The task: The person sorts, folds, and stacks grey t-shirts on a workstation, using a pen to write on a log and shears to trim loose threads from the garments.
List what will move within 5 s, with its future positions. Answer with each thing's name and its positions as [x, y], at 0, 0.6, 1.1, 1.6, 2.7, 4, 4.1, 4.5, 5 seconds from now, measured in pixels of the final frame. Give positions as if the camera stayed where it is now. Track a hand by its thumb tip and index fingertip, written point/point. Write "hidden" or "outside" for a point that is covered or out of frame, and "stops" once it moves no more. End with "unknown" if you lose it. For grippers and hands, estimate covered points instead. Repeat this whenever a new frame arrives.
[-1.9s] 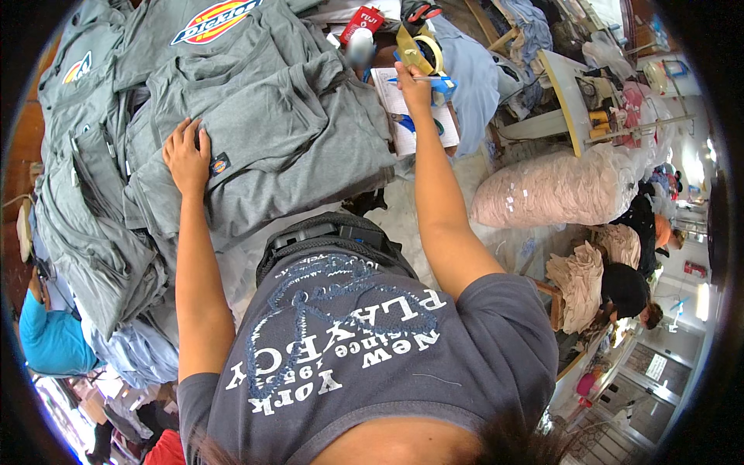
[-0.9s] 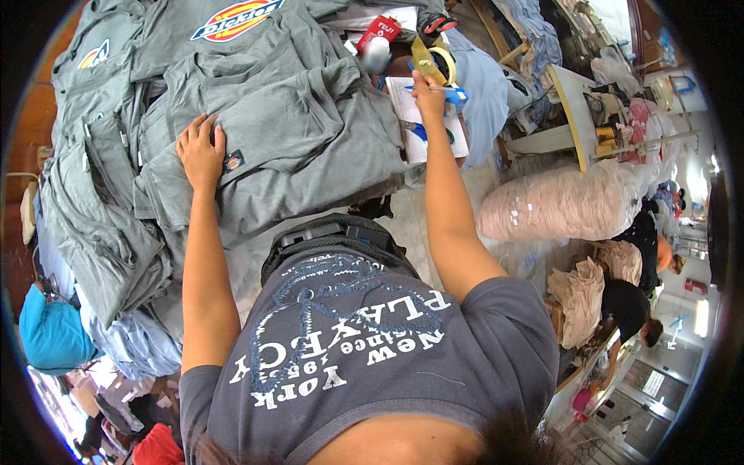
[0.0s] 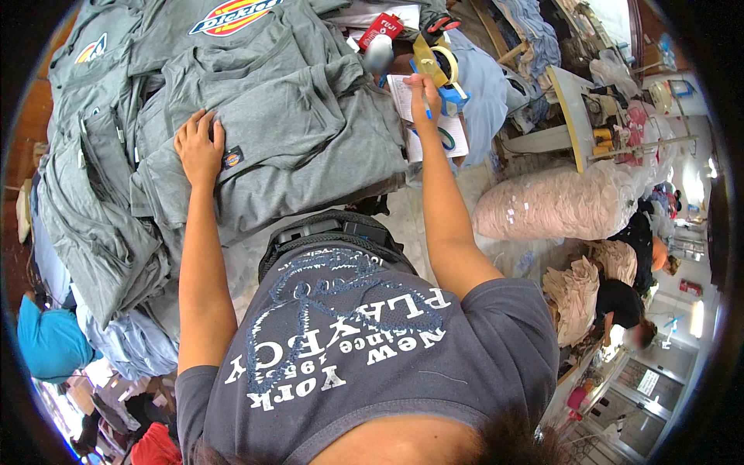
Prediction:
blue ballpoint pen: [424, 99] [489, 130] [482, 175] [479, 175] [480, 169] [414, 164] [413, 149] [394, 119] [421, 99]
bunch of grey t-shirts: [285, 135] [285, 135] [285, 135] [285, 135] [285, 135] [267, 150] [275, 135] stops
right hand: [416, 76]/[414, 81] [500, 110]/[475, 116] [474, 164]/[477, 163] [477, 164]/[474, 169] [473, 150]/[473, 149] [401, 155]/[416, 145] [403, 135]/[420, 130] [385, 108]/[401, 107] [406, 73]/[415, 83]

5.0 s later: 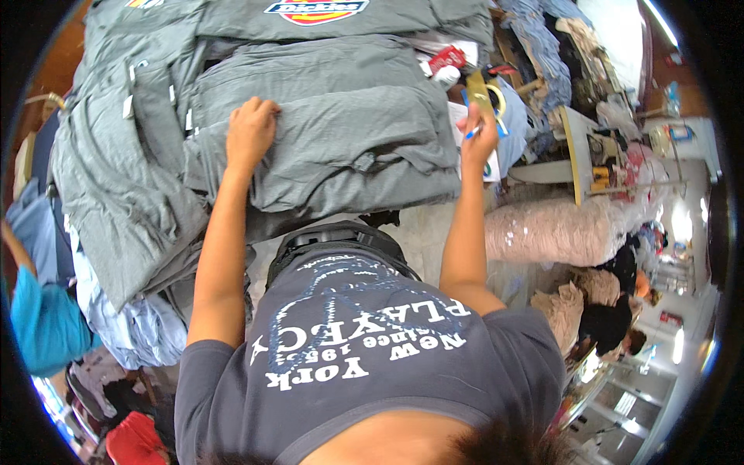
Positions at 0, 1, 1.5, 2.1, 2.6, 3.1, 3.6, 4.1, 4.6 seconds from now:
blue ballpoint pen: [477, 130] [474, 123] [476, 121] [477, 121] [475, 120] [463, 101] [430, 60] [497, 115] [434, 123]
right hand: [471, 106]/[473, 115] [462, 103]/[459, 114] [462, 103]/[459, 114] [465, 103]/[462, 114] [461, 103]/[459, 115] [460, 91]/[451, 94] [413, 50]/[421, 42] [464, 92]/[468, 94] [413, 104]/[425, 100]

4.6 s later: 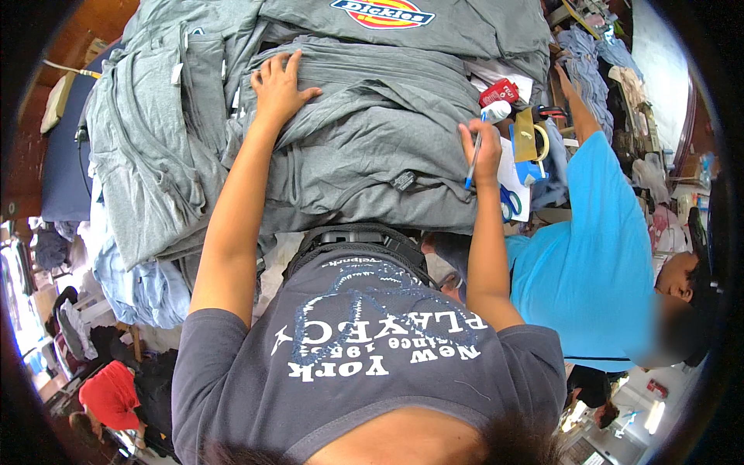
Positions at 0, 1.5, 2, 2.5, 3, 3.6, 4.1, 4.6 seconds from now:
bunch of grey t-shirts: [366, 139] [371, 148] [288, 66] [387, 130] [377, 135] [365, 111] [333, 101] [103, 95]
left hand: [318, 92]/[301, 52] [424, 215]/[450, 183] outside [449, 184]/[453, 170] [345, 219]/[355, 172] [218, 176]/[228, 136] [87, 129]/[97, 76] unknown
right hand: [460, 128]/[473, 126] [484, 187]/[493, 168] [470, 197]/[465, 188] [437, 205]/[439, 171] [466, 154]/[463, 136] [519, 109]/[518, 90] [631, 82]/[615, 50] outside

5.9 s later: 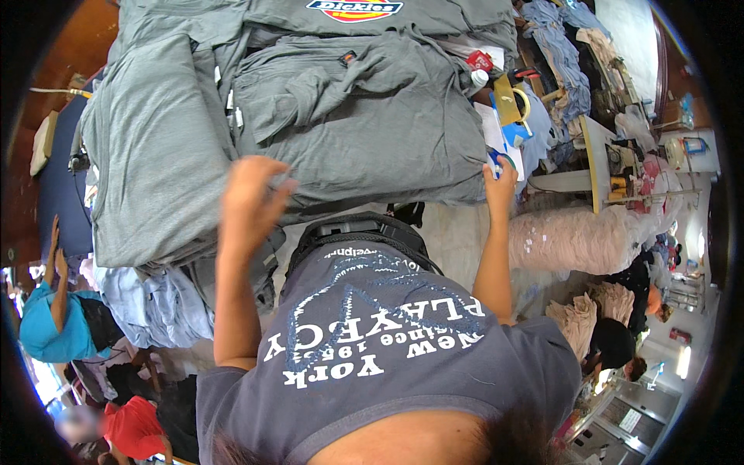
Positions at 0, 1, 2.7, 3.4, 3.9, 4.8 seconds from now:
bunch of grey t-shirts: [360, 134] [387, 63] [61, 118] [162, 167] [151, 153] [151, 153]
bunch of grey t-shirts: hidden [352, 155] [352, 155] [352, 155] [362, 117] [355, 111]
left hand: [290, 186]/[281, 172] outside [33, 232]/[28, 209] [189, 111]/[169, 92] [294, 86]/[303, 49] [279, 126]/[282, 111]
right hand: [485, 166]/[499, 158] [574, 83]/[573, 69] [146, 63]/[151, 53] [402, 116]/[409, 90] [412, 77]/[424, 53] [443, 118]/[434, 107]

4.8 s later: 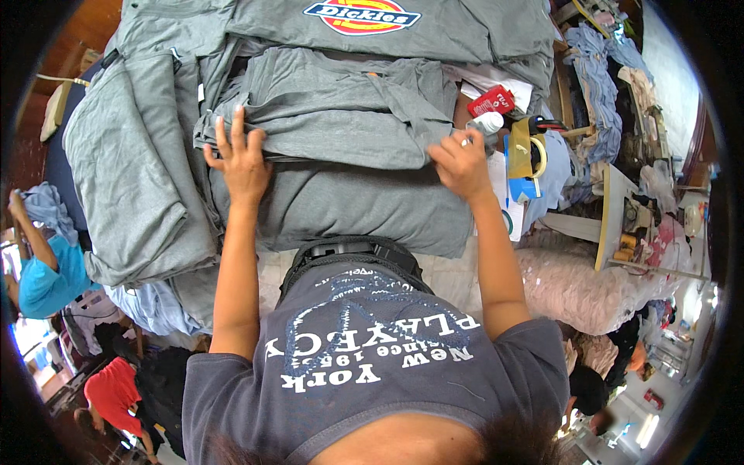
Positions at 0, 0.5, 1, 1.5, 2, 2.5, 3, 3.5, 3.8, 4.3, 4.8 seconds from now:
bunch of grey t-shirts: [343, 142] [359, 162] [353, 188] [349, 175] [365, 211] stops
grey t-shirt: hidden hidden [354, 97] [354, 97] [358, 97] [350, 100] [358, 163] [358, 163] hidden hidden hidden
grey t-shirt: hidden hidden hidden hidden hidden hidden [366, 93] [360, 138] [360, 142] [360, 142] hidden
grey t-shirt: hidden hidden hidden hidden hidden hidden hidden [353, 96] [351, 93] [355, 93] [354, 151]
left hand: [260, 151]/[263, 138] [241, 144]/[255, 115] [239, 212]/[238, 199] [309, 132]/[296, 115] [288, 62]/[270, 53] [242, 92]/[246, 75] [289, 67]/[274, 52] [244, 147]/[253, 131] [281, 71]/[267, 59] [275, 60]/[272, 51] [274, 130]/[265, 122]
right hand: [440, 163]/[431, 152] [401, 118]/[412, 105] [470, 212]/[472, 202] [418, 138]/[426, 117] [453, 80]/[457, 69] [458, 126]/[458, 121] [456, 81]/[463, 74] [472, 164]/[473, 161] [438, 85]/[446, 78] [453, 82]/[456, 75] [448, 88]/[448, 86]

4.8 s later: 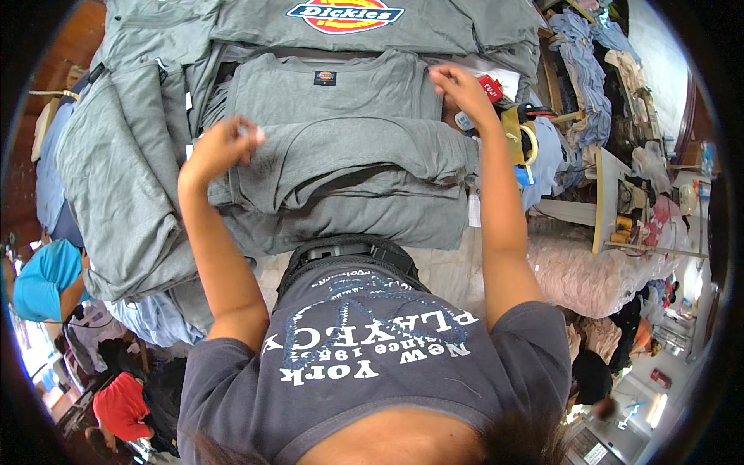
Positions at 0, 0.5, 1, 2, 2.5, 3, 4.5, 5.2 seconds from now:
grey t-shirt: [331, 93] [341, 97] [342, 145] hidden hidden hidden hidden hidden
grey t-shirt: hidden hidden hidden [343, 92] [345, 91] [350, 138] hidden hidden
grey t-shirt: hidden hidden hidden hidden hidden hidden [343, 107] [342, 128]
grey t-shirt: hidden hidden hidden hidden hidden hidden [357, 84] [335, 92]
left hand: [262, 134]/[252, 127] [252, 85]/[249, 73] [232, 206]/[230, 177] [265, 95]/[253, 96] [263, 56]/[265, 51] [249, 156]/[248, 157] [255, 88]/[251, 75] [258, 91]/[239, 72]
right hand: [434, 80]/[435, 78] [436, 130]/[430, 121] [426, 140]/[420, 145] [432, 92]/[437, 92] [426, 81]/[434, 66] [446, 107]/[442, 109] [444, 130]/[444, 127] [414, 85]/[411, 70]

